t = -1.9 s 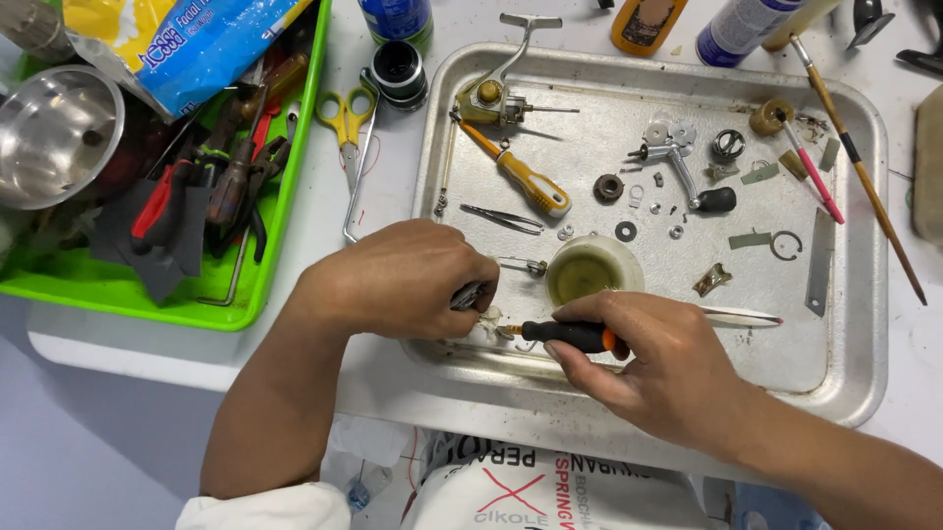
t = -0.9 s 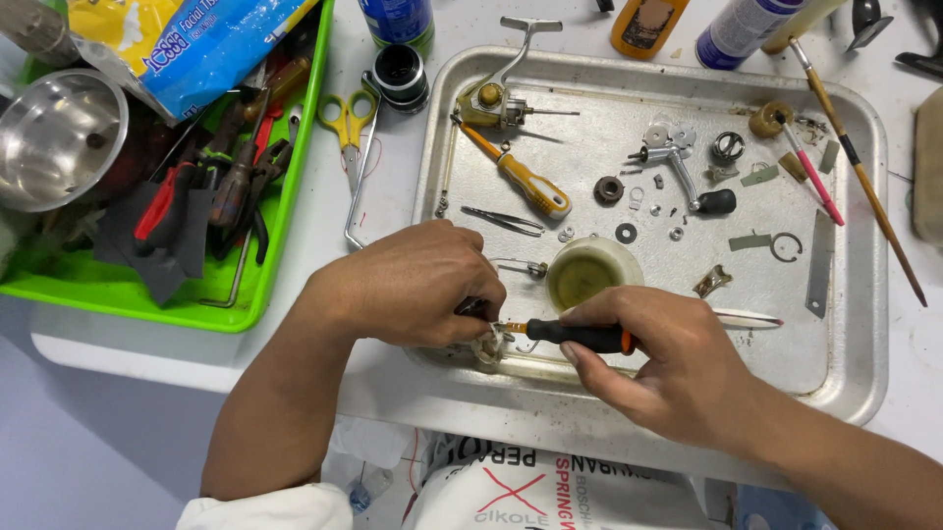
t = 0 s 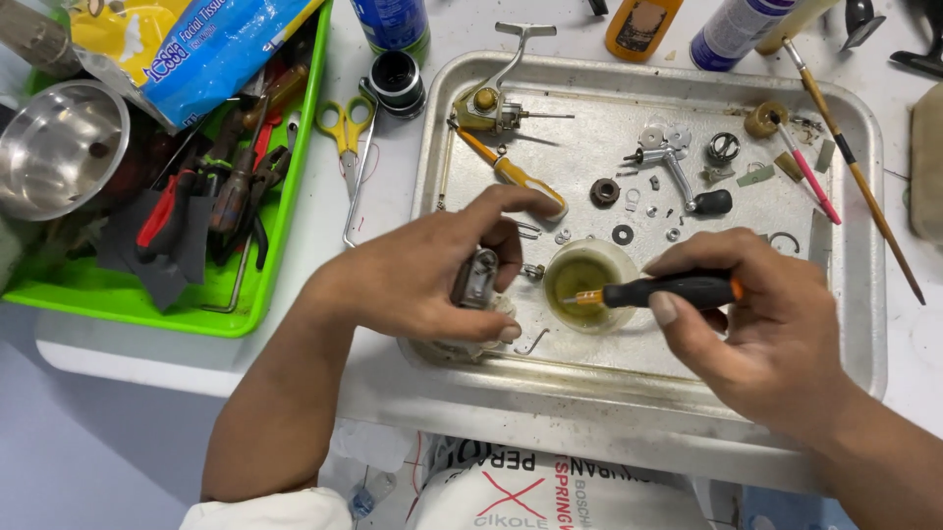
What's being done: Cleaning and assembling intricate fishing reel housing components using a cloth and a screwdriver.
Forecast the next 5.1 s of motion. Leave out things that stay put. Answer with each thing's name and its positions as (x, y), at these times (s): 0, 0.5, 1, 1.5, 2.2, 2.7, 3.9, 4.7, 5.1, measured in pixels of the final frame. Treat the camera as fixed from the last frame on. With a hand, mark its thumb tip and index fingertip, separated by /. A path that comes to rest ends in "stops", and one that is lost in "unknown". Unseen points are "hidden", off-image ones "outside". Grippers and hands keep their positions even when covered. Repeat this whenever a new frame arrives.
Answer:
black and orange screwdriver: (656, 293) (676, 310) (658, 315) (635, 331) (648, 344) (574, 341) (581, 309) (618, 285) (612, 274)
silver fishing reel rotor housing: (476, 281) (530, 313) (530, 313) (532, 311) (519, 310) (468, 303) (480, 295) (452, 258) (476, 251)
crumpled dirty cloth: (474, 336) hidden hidden hidden hidden (492, 323) (492, 329) (498, 299) (516, 317)
left hand: (511, 329)/(554, 222) (547, 360)/(576, 283) (551, 363)/(569, 307) (551, 359)/(568, 300) (539, 355)/(581, 293) (479, 349)/(470, 300) (496, 319)/(529, 288) (471, 283)/(511, 234) (491, 268)/(528, 202)
right hand: (658, 299)/(658, 271) (679, 323)/(688, 287) (657, 325)/(665, 296) (628, 353)/(641, 324) (647, 360)/(659, 350) (562, 352)/(561, 326) (588, 324)/(582, 292) (626, 294)/(619, 269) (622, 281)/(614, 256)

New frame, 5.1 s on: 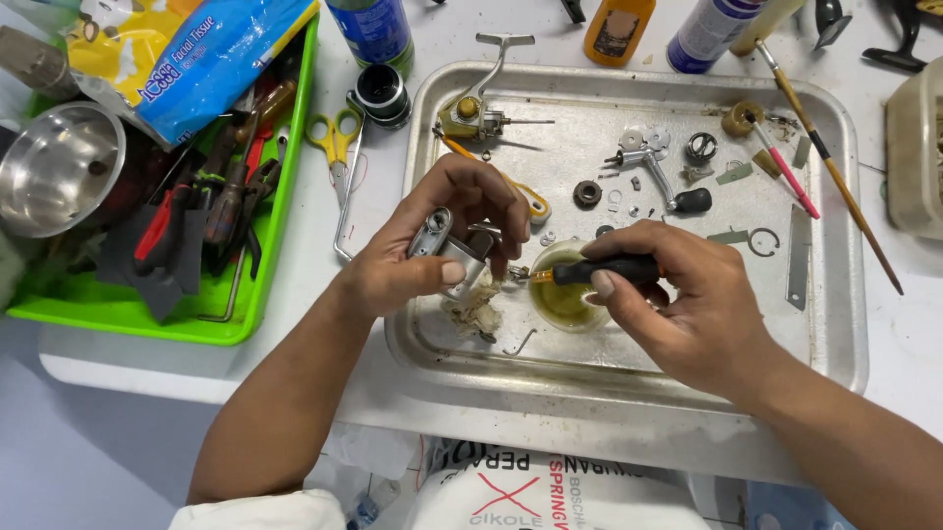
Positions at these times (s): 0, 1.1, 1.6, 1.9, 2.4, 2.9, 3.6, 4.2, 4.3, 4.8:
black and orange screwdriver: (589, 272) (583, 258) (590, 264) (680, 264) (703, 296) (694, 300) (695, 290) (690, 297) (689, 300) (674, 295)
silver fishing reel rotor housing: (451, 253) (490, 238) (515, 258) (518, 252) (537, 279) stops
left hand: (464, 269)/(501, 205) (462, 203)/(480, 181) (526, 293)/(536, 240) (504, 265)/(534, 236) (535, 314)/(556, 264) (546, 322)/(562, 266) (542, 310)/(563, 260) (542, 308)/(584, 251) stops
right hand: (598, 278)/(591, 255) (593, 269)/(582, 238) (598, 290)/(594, 254) (664, 282)/(679, 248) (695, 298)/(706, 276) (674, 299)/(694, 274) (680, 283)/(684, 274) (685, 288)/(689, 274) (682, 292)/(688, 274) (672, 290)/(670, 278)

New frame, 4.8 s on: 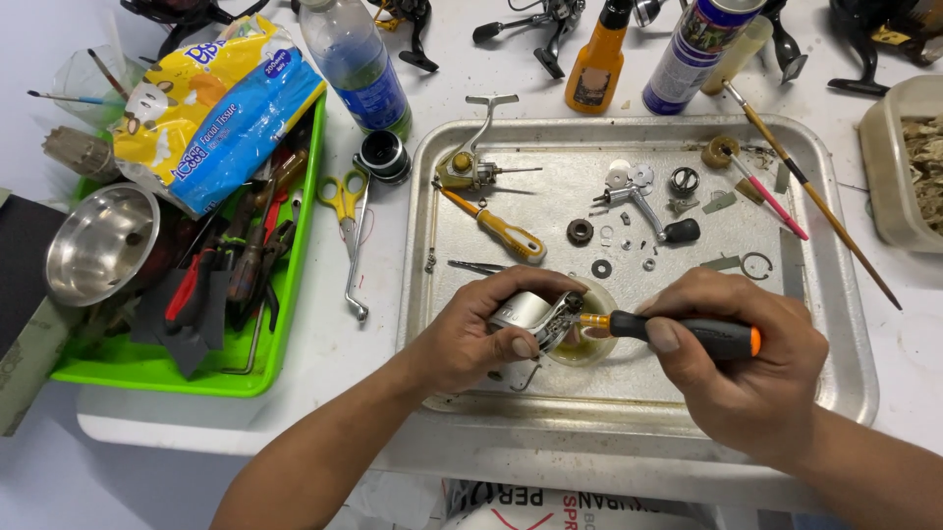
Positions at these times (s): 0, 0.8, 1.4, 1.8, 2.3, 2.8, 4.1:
black and orange screwdriver: (660, 328) (652, 328) (648, 312) (644, 310) (667, 295) (676, 312) (647, 274)
silver fishing reel rotor housing: (536, 317) (536, 322) (536, 327) (535, 329) (528, 329) (529, 336) (520, 322)
left hand: (534, 344)/(574, 287) (541, 345)/(581, 297) (539, 349)/(582, 303) (541, 354)/(579, 305) (526, 356)/(567, 301) (528, 373)/(567, 312) (536, 358)/(564, 290)
right hand: (658, 324)/(656, 311) (648, 317)/(644, 309) (650, 296)/(638, 301) (644, 293)/(635, 304) (684, 278)/(664, 281) (680, 294)/(676, 297) (668, 274)/(659, 260)

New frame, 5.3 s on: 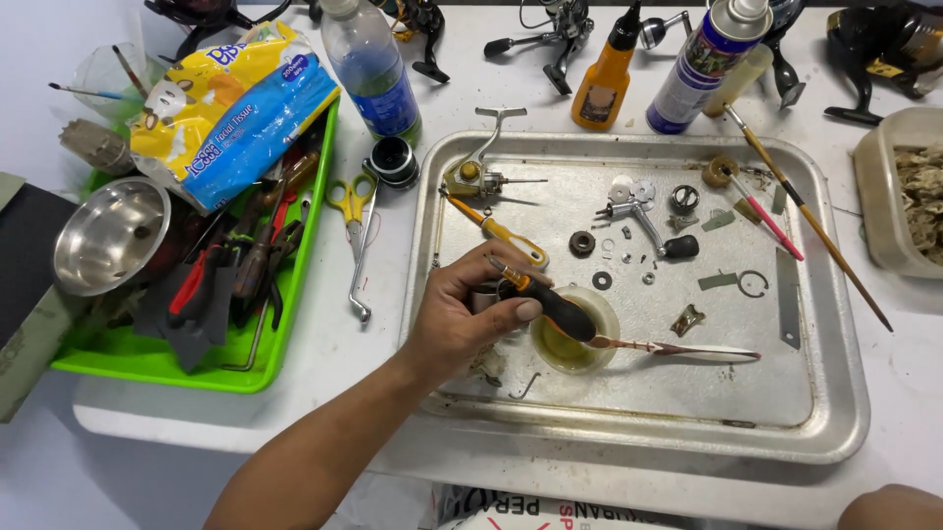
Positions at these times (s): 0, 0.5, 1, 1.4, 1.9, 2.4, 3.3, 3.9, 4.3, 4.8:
black and orange screwdriver: (548, 302) (548, 306) (601, 280) (631, 299) (630, 299) (634, 319) (630, 318) (636, 307) (633, 302) (637, 295)
silver fishing reel rotor housing: (494, 294) (489, 300) (493, 300) (501, 299) (512, 305) (520, 309) (522, 313) (516, 305) (519, 309) (517, 313)
left hand: (537, 311)/(542, 284) (533, 309)/(540, 294) (532, 329)/(526, 261) (533, 332)/(535, 269) (548, 342)/(552, 273) (558, 348)/(558, 277) (561, 361)/(560, 281) (510, 316)/(557, 278) (511, 321)/(555, 279) (501, 318)/(558, 290)

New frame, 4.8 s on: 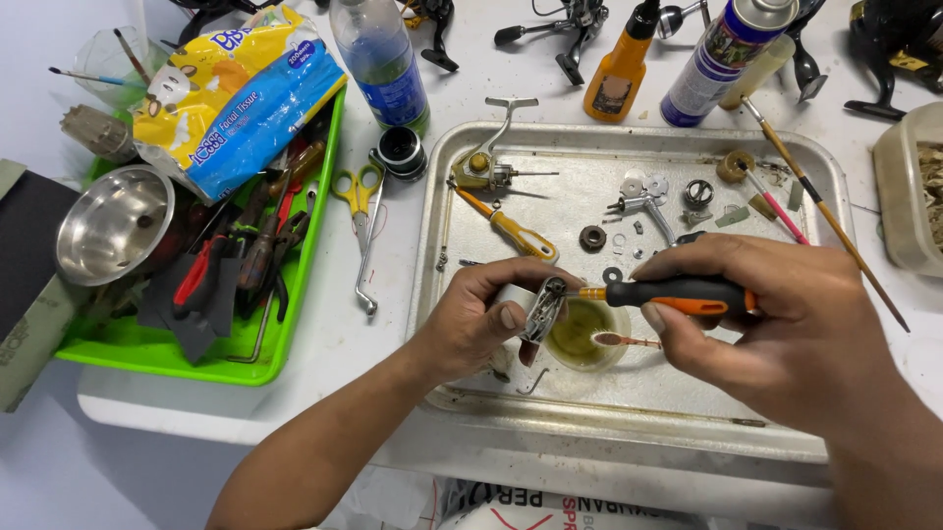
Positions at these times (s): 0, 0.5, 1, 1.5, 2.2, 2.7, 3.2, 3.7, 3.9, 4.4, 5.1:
black and orange screwdriver: (657, 294) (656, 291) (659, 299) (655, 304) (653, 312) (638, 301) (633, 308) (643, 303) (640, 305) (649, 300) (649, 305)
left hand: (517, 315)/(574, 287) (508, 319)/(574, 297) (513, 329)/(578, 298) (521, 333)/(582, 297) (534, 343)/(584, 304) (509, 321)/(575, 294) (511, 316)/(574, 296) (505, 305)/(576, 298) stops
right hand: (649, 310)/(646, 275) (653, 303)/(650, 273) (656, 312)/(651, 283) (646, 318)/(645, 285) (645, 331)/(637, 298) (632, 313)/(614, 294) (623, 330)/(613, 292) (636, 324)/(629, 283) (635, 322)/(626, 285) (643, 317)/(633, 288) (637, 324)/(636, 286)

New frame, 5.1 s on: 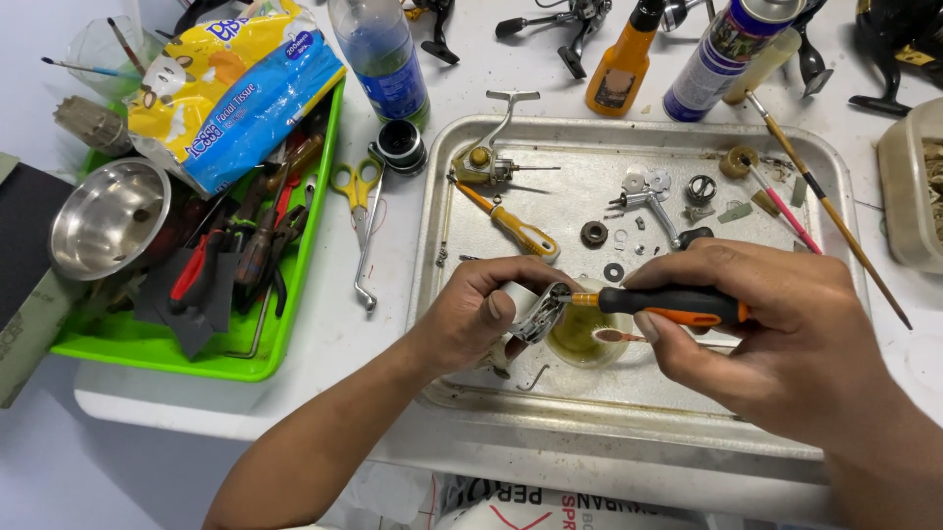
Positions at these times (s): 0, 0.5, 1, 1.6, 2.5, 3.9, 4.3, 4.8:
black and orange screwdriver: (650, 302) (670, 295) (670, 296) (665, 309) (636, 334) (643, 320) (662, 315) (653, 328)
left hand: (505, 301)/(575, 294) (525, 332)/(576, 287) (549, 371)/(579, 290) (546, 370)/(577, 296) (518, 299)/(561, 292) (542, 328)/(563, 317) (487, 264)/(555, 292) (486, 270)/(558, 294)
right hand: (638, 321)/(637, 282) (660, 312)/(659, 274) (662, 309)/(661, 276) (653, 323)/(655, 289) (630, 326)/(621, 316) (639, 338)/(613, 322) (644, 324)/(640, 299) (638, 333)/(631, 307)

